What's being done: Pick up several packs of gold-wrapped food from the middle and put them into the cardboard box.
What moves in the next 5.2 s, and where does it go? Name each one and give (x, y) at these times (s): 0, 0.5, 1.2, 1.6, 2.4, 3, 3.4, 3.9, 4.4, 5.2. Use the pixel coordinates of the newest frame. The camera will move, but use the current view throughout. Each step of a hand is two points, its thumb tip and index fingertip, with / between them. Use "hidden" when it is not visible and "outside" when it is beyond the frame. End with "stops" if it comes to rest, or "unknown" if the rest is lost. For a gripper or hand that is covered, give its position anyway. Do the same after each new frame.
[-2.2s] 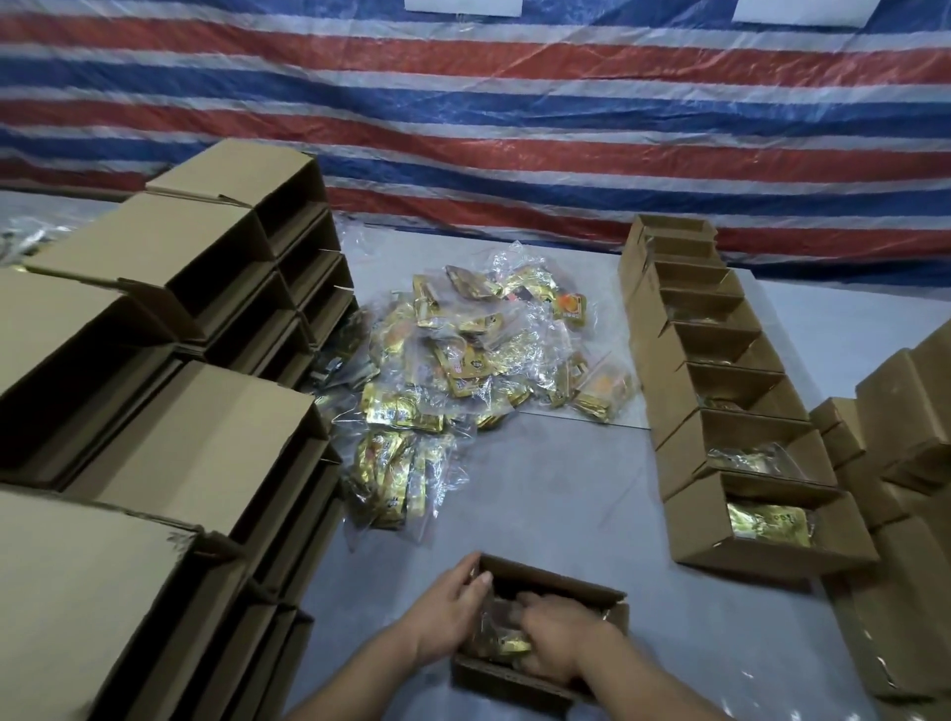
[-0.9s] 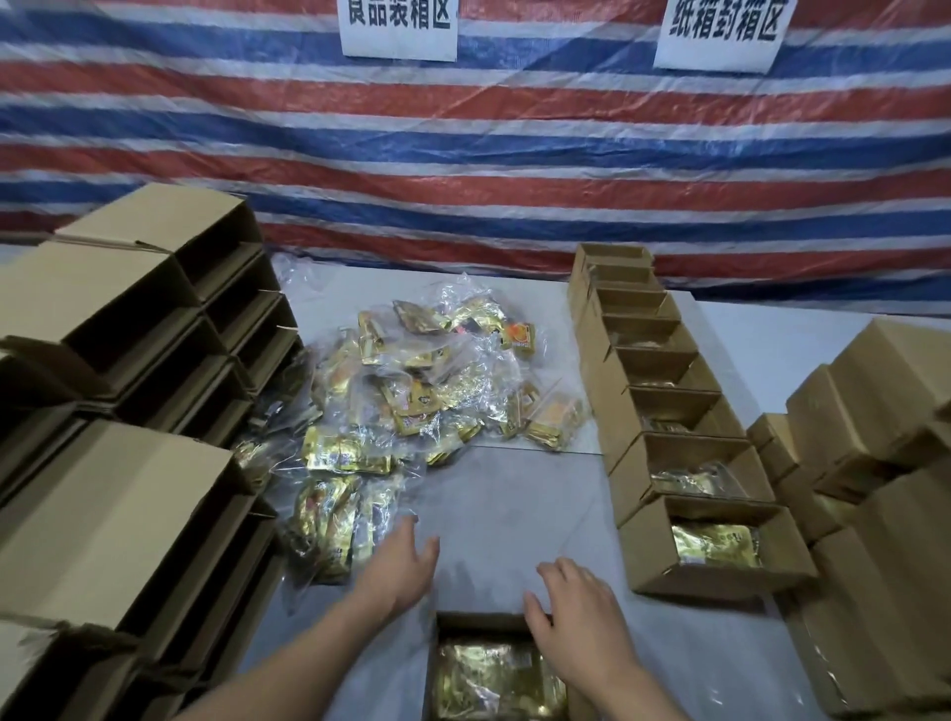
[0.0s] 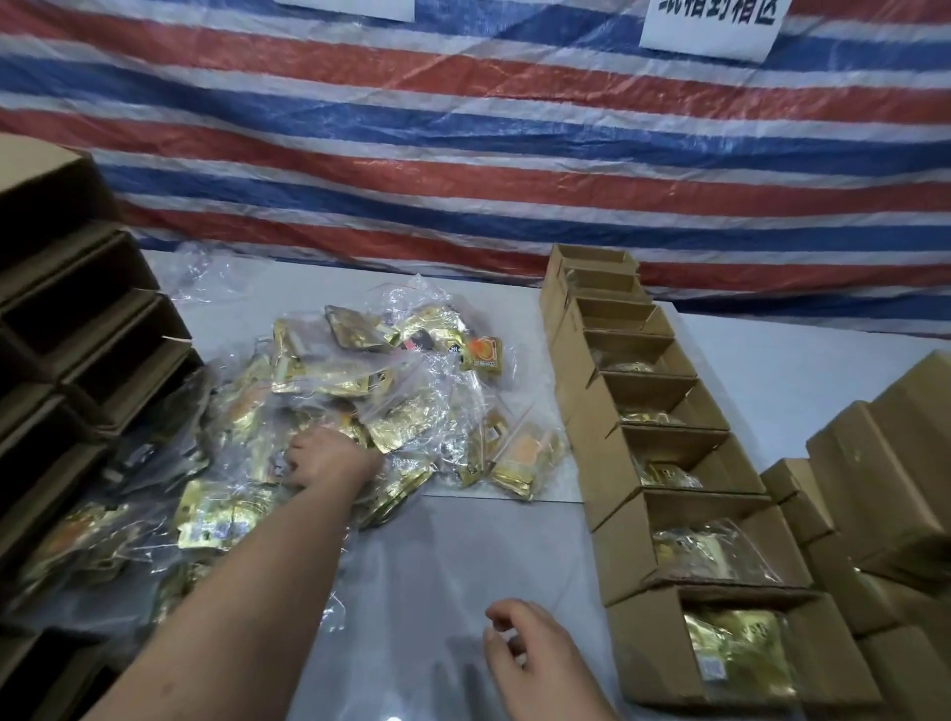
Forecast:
clear bag of gold food packs: (334, 439) (346, 473) (627, 361) (713, 447) outside outside outside outside outside outside
left hand: (379, 458)/(302, 439) (377, 464)/(340, 485) (655, 460)/(661, 341) unknown
right hand: (483, 626)/(477, 616) (471, 611)/(470, 606) (621, 317)/(516, 326) (690, 354)/(536, 334) outside/(526, 703) outside outside outside outside outside

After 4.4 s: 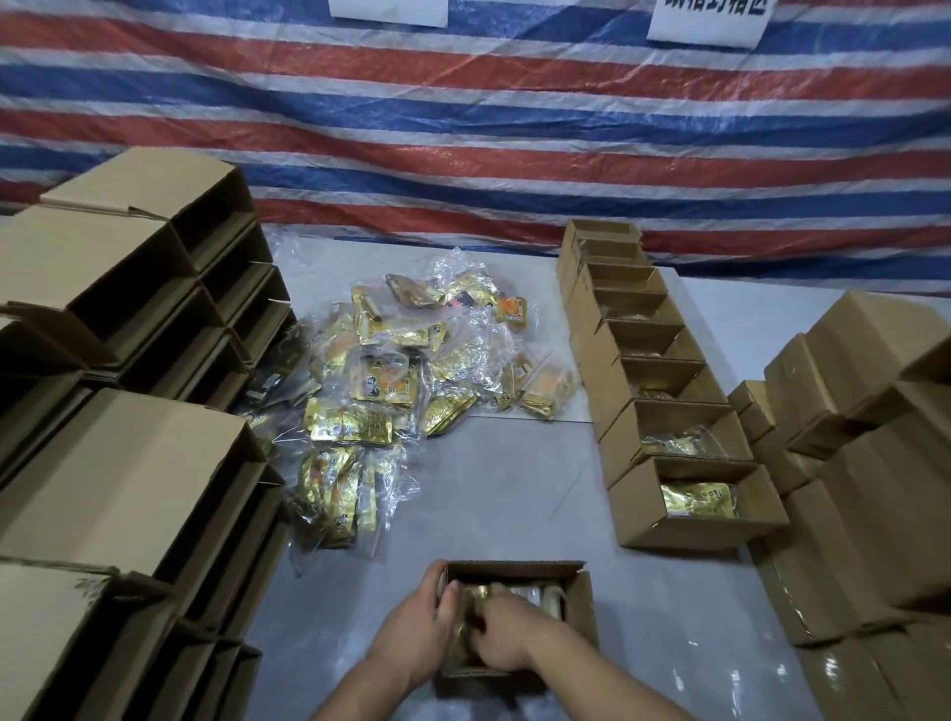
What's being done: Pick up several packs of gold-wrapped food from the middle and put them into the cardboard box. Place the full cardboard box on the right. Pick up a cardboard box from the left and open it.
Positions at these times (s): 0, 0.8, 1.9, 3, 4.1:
small open cardboard box: (516, 618) (710, 651) (745, 571) hidden (713, 550)
small open cardboard box: (67, 647) (67, 647) (67, 647) (67, 647) (418, 508)
clear bag of gold food packs: (502, 617) (669, 649) (691, 576) hidden hidden
left hand: (456, 580)/(456, 563) (641, 594)/(627, 593) (624, 496)/(603, 495) (62, 302)/(106, 313) (339, 470)/(352, 441)
right hand: (466, 623)/(471, 617) (753, 659)/(770, 617) (723, 516)/(741, 508) (237, 418)/(213, 403) (509, 423)/(457, 405)

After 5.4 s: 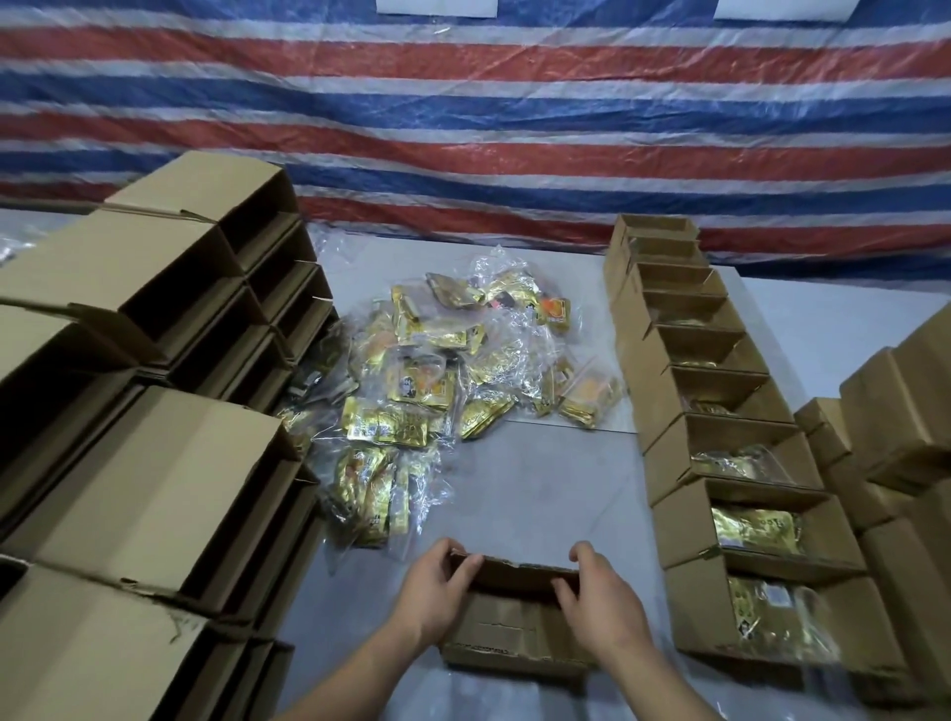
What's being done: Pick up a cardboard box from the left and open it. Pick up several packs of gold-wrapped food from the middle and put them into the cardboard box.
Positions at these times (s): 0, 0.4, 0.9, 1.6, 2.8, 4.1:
small open cardboard box: (513, 617) (515, 610) (524, 573) (524, 573) (525, 621) (521, 635)
clear bag of gold food packs: (386, 422) (386, 422) (386, 422) (460, 373) (521, 604) (481, 625)
left hand: (479, 555)/(467, 567) (465, 502)/(452, 487) (389, 444)/(396, 406) (481, 396)/(447, 376) (457, 556)/(464, 556) (451, 579)/(464, 573)
right hand: (554, 573)/(568, 557) (550, 572)/(565, 539) (558, 497)/(563, 477) (542, 441)/(545, 439) (526, 627)/(501, 608) (484, 616)/(503, 637)

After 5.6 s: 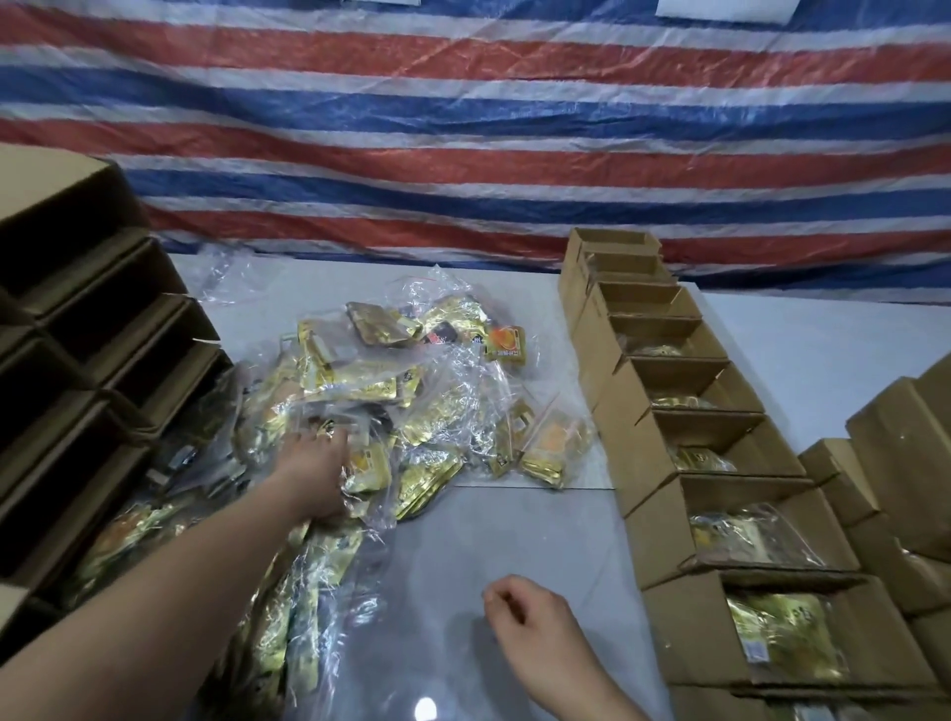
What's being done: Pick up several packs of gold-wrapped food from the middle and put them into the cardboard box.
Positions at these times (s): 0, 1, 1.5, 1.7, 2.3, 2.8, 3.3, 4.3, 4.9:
clear bag of gold food packs: (349, 461) outside outside outside outside outside outside outside outside
left hand: (334, 499)/(341, 441) outside/(725, 575) outside/(519, 626) outside/(380, 704) outside outside outside outside outside

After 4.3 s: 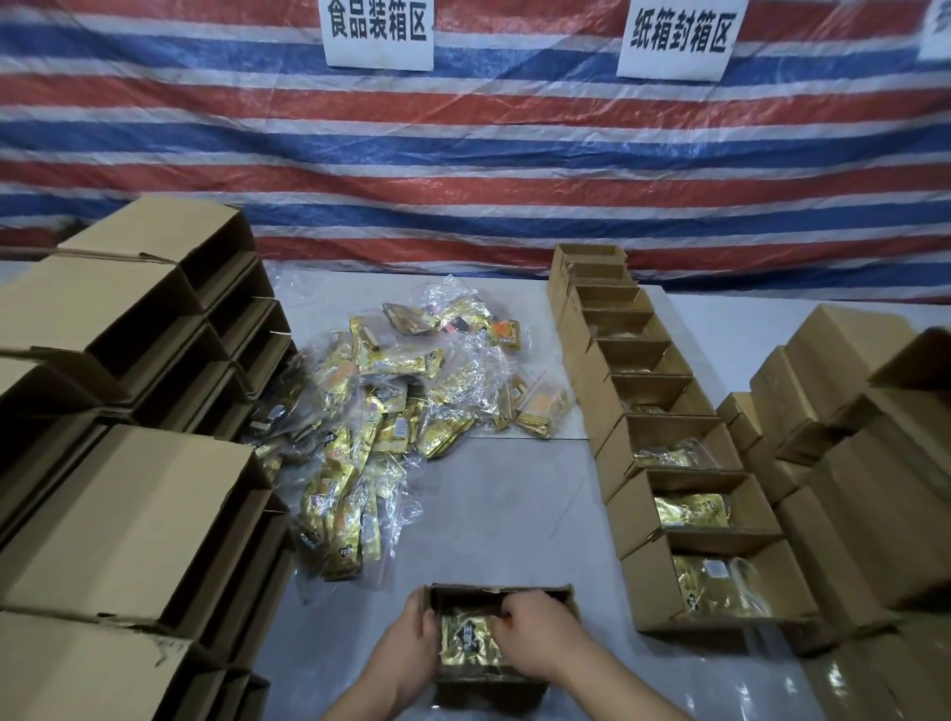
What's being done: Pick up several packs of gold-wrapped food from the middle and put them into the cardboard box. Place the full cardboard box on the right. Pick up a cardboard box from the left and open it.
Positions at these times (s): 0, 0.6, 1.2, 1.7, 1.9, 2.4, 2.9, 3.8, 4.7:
small open cardboard box: (501, 642) (527, 655) outside (768, 703) (763, 681) (771, 689) (757, 649) stops
small open cardboard box: (97, 672) (97, 672) (97, 672) (97, 672) (97, 672) (97, 672) (97, 672) outside outside
clear bag of gold food packs: (475, 639) (515, 651) outside (730, 700) (728, 680) (739, 691) hidden hidden hidden
left hand: (432, 603)/(438, 583) (468, 595)/(465, 598) (607, 665)/(592, 651) (706, 655)/(702, 661) (704, 641)/(696, 634) (712, 594)/(638, 590) (513, 501)/(513, 505) (118, 677)/(32, 616) outside
right hand: (491, 615)/(506, 630) (594, 614)/(596, 589) outside/(753, 718) (822, 660)/(818, 640) (817, 644)/(802, 629) (795, 595)/(804, 565) (577, 525)/(569, 529) (184, 638)/(99, 594) (61, 673)/(51, 669)

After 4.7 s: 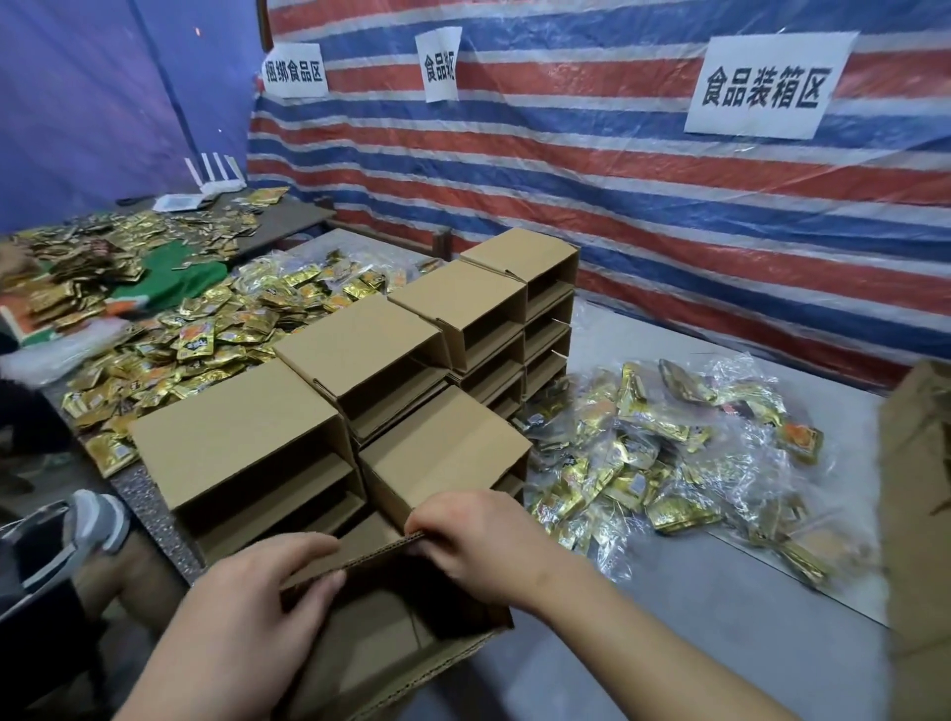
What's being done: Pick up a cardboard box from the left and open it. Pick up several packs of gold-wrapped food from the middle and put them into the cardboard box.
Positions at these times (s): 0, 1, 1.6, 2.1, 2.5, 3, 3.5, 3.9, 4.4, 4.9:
small open cardboard box: (379, 624) (703, 709) (681, 720) (676, 716) outside outside outside outside outside outside
clear bag of gold food packs: (553, 516) (553, 516) (553, 516) (553, 516) (553, 516) (550, 521) (570, 510) (706, 509) (823, 601) (719, 691)
left hand: (343, 592)/(355, 565) (686, 606)/(685, 618) (666, 630)/(665, 638) (638, 558)/(638, 552) (579, 520)/(550, 488) (573, 522)/(544, 499) (569, 490)/(575, 493) (671, 456)/(664, 427) (806, 525)/(812, 537) (638, 654)/(647, 645)
right hand: (413, 536)/(406, 529) (754, 674)/(758, 687) (735, 702)/(739, 701) (742, 686)/(736, 686) (748, 624)/(741, 630) (732, 619)/(726, 629) (731, 605)/(732, 629) (685, 523)/(745, 495) (754, 577)/(812, 515) outside/(693, 657)

